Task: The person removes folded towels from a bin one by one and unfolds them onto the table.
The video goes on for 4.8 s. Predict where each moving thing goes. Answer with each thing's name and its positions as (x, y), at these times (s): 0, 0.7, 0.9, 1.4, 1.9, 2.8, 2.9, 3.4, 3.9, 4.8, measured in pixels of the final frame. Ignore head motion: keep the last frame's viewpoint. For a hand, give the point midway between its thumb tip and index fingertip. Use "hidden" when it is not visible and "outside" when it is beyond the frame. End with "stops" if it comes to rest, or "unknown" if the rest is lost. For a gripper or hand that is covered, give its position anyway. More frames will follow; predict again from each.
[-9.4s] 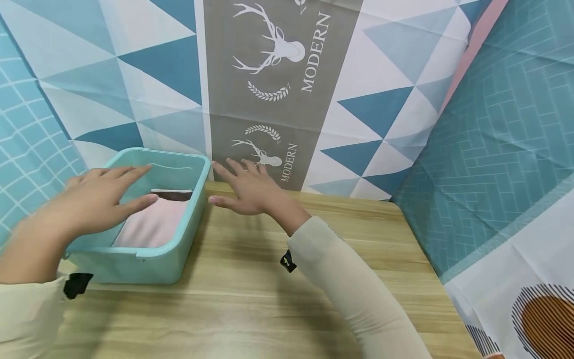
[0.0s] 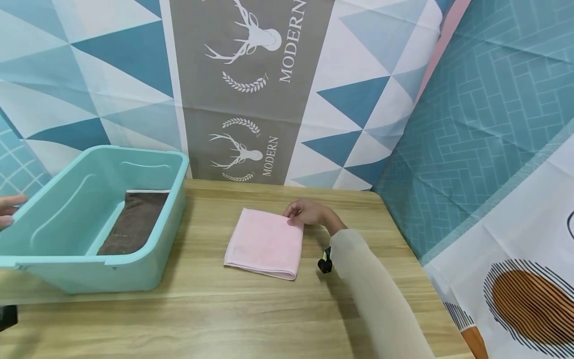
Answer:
pink towel: (265, 242) (265, 243) (265, 243) (265, 243) (267, 245) (267, 245) (267, 245) (269, 247) (277, 248) (280, 246)
right hand: (281, 222) (282, 222) (282, 222) (282, 222) (282, 222) (271, 246) (271, 252) (280, 257) (289, 253) (287, 258)

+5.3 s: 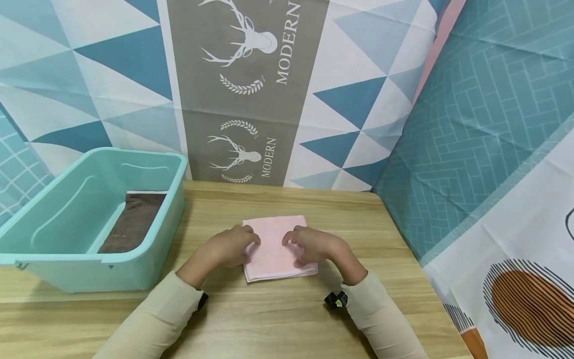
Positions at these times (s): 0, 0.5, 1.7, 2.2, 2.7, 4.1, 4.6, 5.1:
pink towel: (279, 247) (278, 248) (277, 249) (278, 249) (279, 249) (306, 245) stops
left hand: (246, 256) (246, 264) (250, 280) (231, 266) (235, 257) (261, 264) (255, 264) (267, 265)
right hand: (284, 257) (270, 241) (239, 230) (250, 230) (271, 224) (346, 214) (353, 227) (333, 231)

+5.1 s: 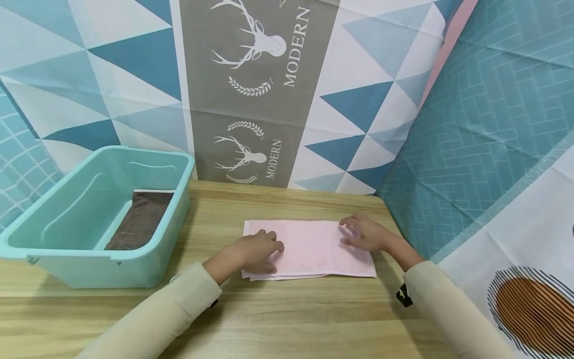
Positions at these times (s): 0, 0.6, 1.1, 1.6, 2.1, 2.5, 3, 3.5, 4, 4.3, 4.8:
pink towel: (309, 248) (307, 248) (301, 252) (287, 261) (281, 265) (281, 265) (281, 266) (282, 266) (283, 266) (284, 265) (284, 254)
left hand: (271, 265) (267, 267) (256, 270) (239, 284) (228, 289) (217, 292) (218, 292) (213, 288) (211, 274) (216, 250) (217, 216)
right hand: (337, 234) (333, 250) (328, 255) unknown

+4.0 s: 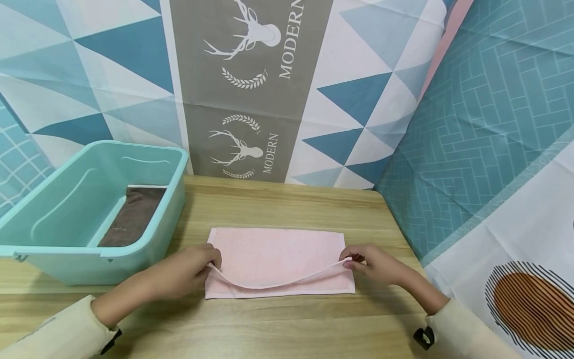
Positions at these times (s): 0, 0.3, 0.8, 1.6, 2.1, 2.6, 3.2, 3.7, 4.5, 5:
pink towel: (279, 262) (280, 262) (280, 251) (281, 234) stops
left hand: (205, 271) (211, 247) (211, 212) (217, 175) (218, 170) (216, 167) (222, 169) (221, 175) (222, 167) (233, 143)
right hand: (338, 268) (341, 249) (342, 217) (345, 186) (338, 179) (330, 176) (327, 181) (324, 183) (325, 177) (322, 164)

